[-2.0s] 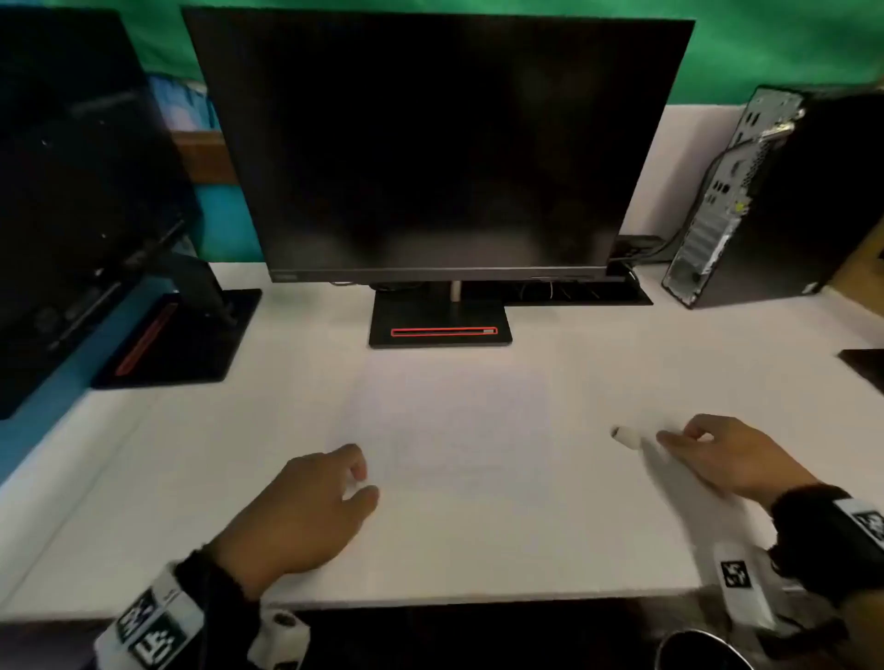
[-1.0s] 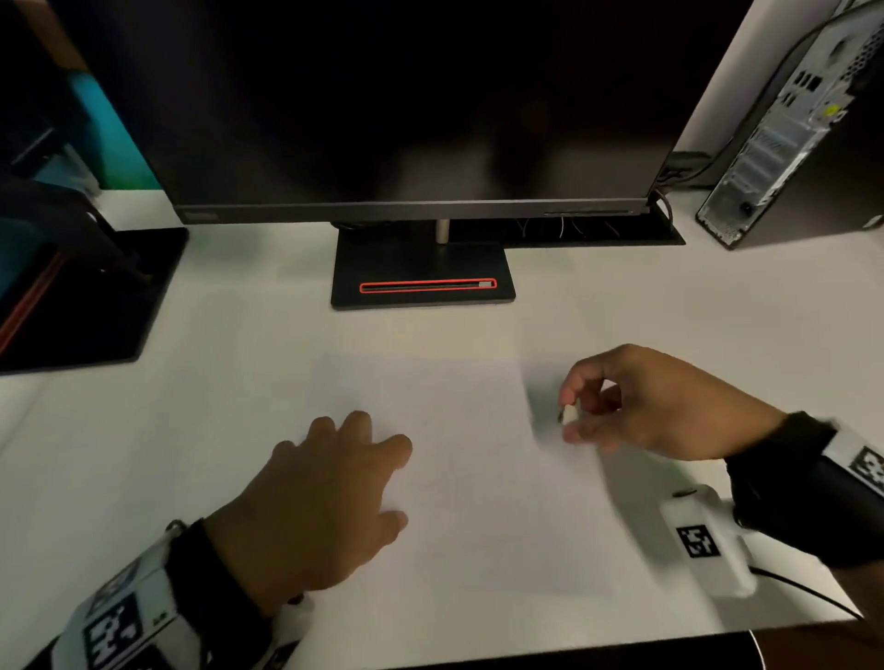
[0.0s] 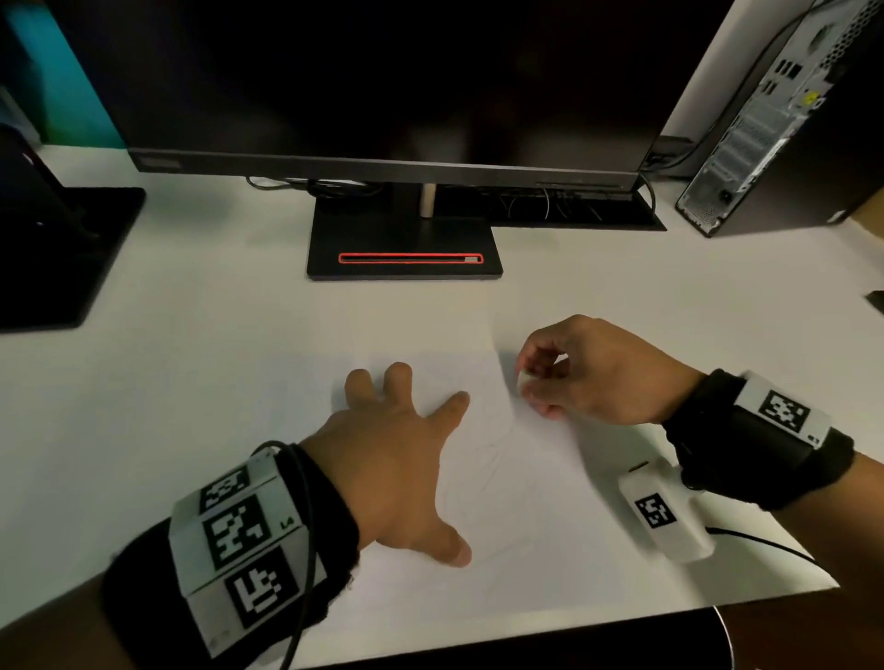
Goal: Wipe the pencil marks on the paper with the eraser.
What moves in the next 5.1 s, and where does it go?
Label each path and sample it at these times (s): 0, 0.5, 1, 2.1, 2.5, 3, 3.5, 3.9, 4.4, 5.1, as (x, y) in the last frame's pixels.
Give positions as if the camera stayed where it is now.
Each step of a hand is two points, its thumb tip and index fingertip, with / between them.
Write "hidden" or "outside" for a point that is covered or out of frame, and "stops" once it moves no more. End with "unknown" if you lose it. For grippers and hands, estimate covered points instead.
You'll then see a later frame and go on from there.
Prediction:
small white eraser: (525, 381) (522, 379) (519, 369) (520, 383) (512, 420) (499, 436) (496, 438) (505, 410) (515, 423) (517, 445)
right hand: (532, 387)/(532, 390) (521, 382)/(535, 391) (516, 377)/(532, 383) (518, 389)/(541, 401) (512, 419)/(557, 425) (500, 429)/(554, 440) (497, 432)/(552, 448) (501, 411)/(555, 429) (510, 428)/(565, 445) (513, 443)/(575, 458)

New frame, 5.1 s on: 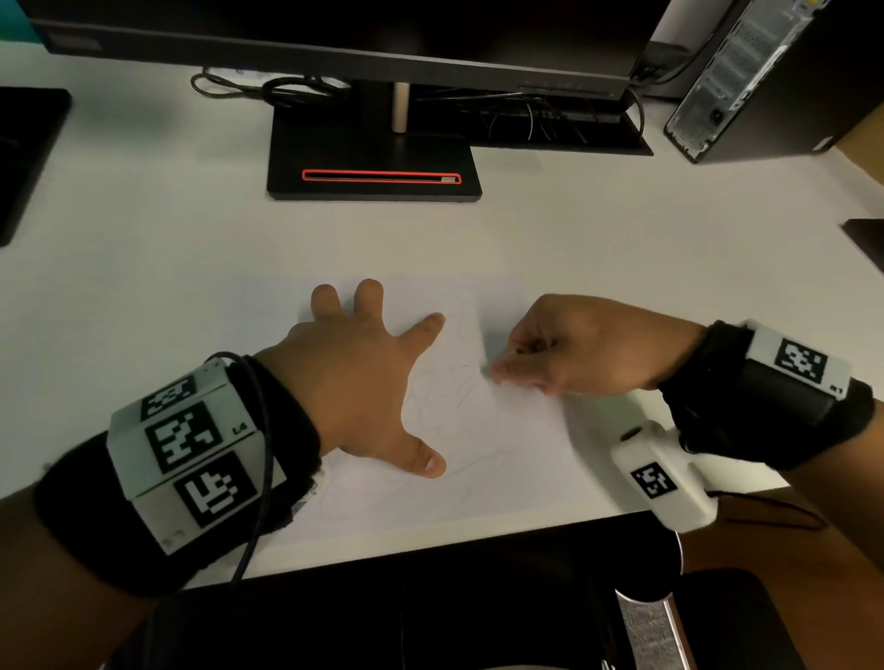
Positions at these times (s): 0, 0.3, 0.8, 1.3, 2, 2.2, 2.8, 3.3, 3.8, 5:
small white eraser: (493, 367) (500, 358) (502, 371) (504, 383) (504, 407) (510, 389) (508, 401) (503, 406) (506, 424) (515, 396)
left hand: (444, 470)/(437, 311) (445, 467)/(436, 308) (446, 468)/(436, 309) (446, 468)/(436, 309) (446, 468)/(438, 311) (446, 468)/(436, 309) (456, 476)/(476, 342) stops
right hand: (489, 363)/(550, 377) (496, 360)/(556, 375) (500, 372)/(561, 384) (499, 382)/(563, 392) (499, 403)/(562, 407) (503, 391)/(567, 401) (502, 395)/(551, 418) (496, 397)/(546, 417) (499, 418)/(553, 430) (502, 400)/(554, 420)

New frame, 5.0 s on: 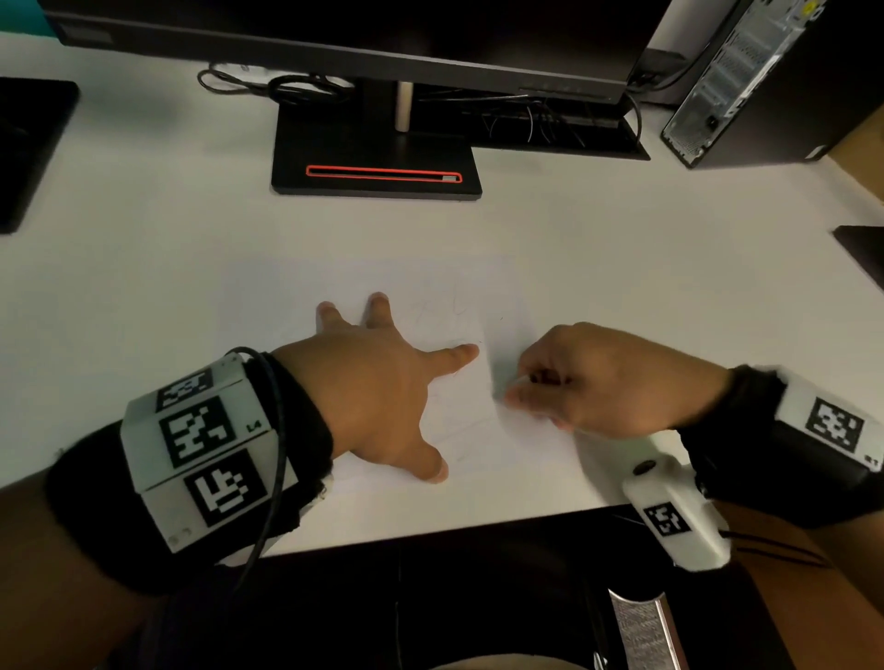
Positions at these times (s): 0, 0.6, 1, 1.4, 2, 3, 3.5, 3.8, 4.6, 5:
small white eraser: (512, 388) (496, 418) (499, 387) (479, 433) (474, 435) (466, 443) (480, 404) (479, 405) (494, 422) (497, 359)
right hand: (500, 392)/(550, 412) (487, 415)/(537, 429) (488, 391)/(539, 407) (472, 427)/(529, 436) (464, 431)/(526, 442) (460, 436)/(518, 452) (474, 401)/(525, 422) (476, 400)/(528, 418) (489, 416)/(546, 432) (488, 361)/(542, 381)

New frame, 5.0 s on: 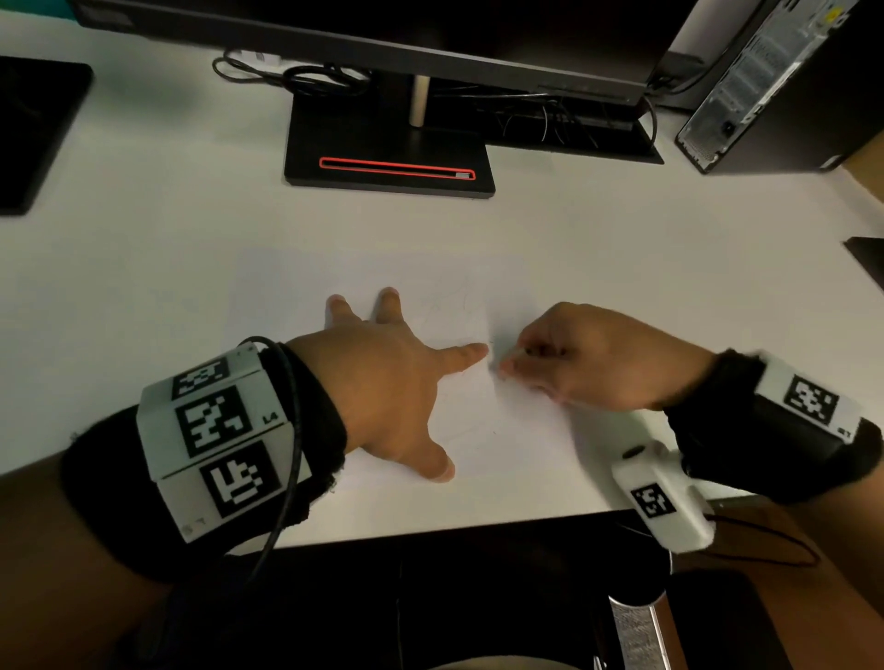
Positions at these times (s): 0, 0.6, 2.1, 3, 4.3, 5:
small white eraser: (507, 359) (492, 362) (462, 365) (470, 326) (452, 336) (465, 318)
left hand: (463, 457)/(485, 334) (456, 471)/(470, 316) (448, 468)/(418, 308) stops
right hand: (498, 361)/(551, 383) (483, 362)/(532, 383) (462, 361)/(514, 380) (471, 321)/(519, 348) (449, 329)/(501, 353) (469, 312)/(509, 339)

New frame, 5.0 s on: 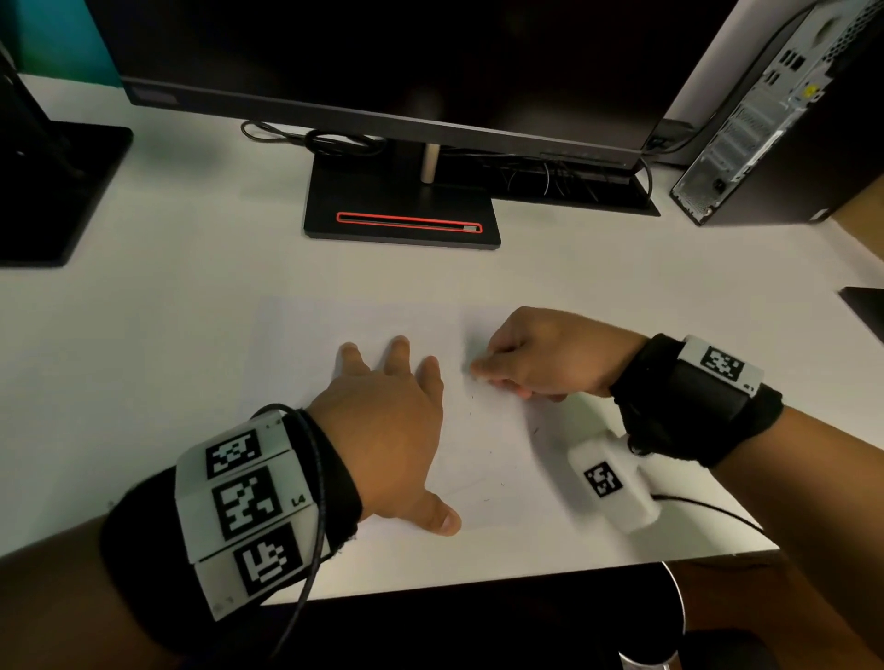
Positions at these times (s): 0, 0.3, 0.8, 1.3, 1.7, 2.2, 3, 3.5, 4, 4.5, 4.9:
small white eraser: (472, 366) (472, 362) (476, 343) (483, 321) (479, 322) (472, 318) (468, 303) (441, 311) (449, 312) (450, 334) (465, 336)
left hand: (457, 519)/(432, 354) (457, 520)/(430, 353) (455, 519)/(433, 354) (455, 522)/(433, 357) (430, 375)/(397, 315) (430, 398)/(419, 309) (428, 399)/(416, 311) (428, 399)/(420, 309) stops
right hand: (477, 360)/(516, 387) (477, 356)/(516, 383) (476, 341)/(513, 372) (481, 319)/(512, 346) (485, 319)/(508, 349) (472, 316)/(500, 344) (464, 305)/(489, 330) (442, 309)/(472, 338) (449, 310)/(480, 334) (455, 329)/(491, 351) (466, 335)/(504, 357)

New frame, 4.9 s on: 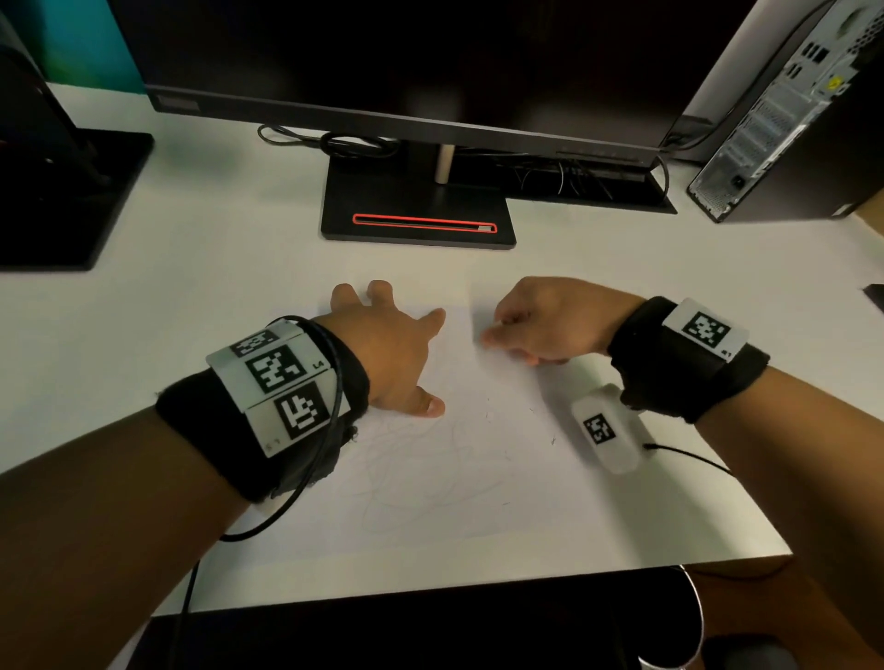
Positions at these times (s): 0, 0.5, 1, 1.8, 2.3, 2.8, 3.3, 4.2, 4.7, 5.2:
small white eraser: (482, 337) (491, 455) (546, 424) (565, 342) (524, 338) (484, 316) (487, 374) (486, 366) (479, 356) (473, 356)
left hand: (446, 398)/(438, 306) (440, 408)/(430, 329) (422, 443)/(422, 334) (398, 463)/(421, 343) (397, 475)/(415, 341) (401, 470)/(405, 336) (411, 506)/(446, 341) stops
right hand: (483, 336)/(522, 358) (490, 447)/(496, 479) (540, 422)/(524, 435) (555, 344)/(547, 365) (519, 341)/(509, 369) (488, 314)/(479, 344) (482, 375)/(511, 401) (482, 369)/(511, 400) (476, 358)/(504, 387) (472, 356)/(502, 385)

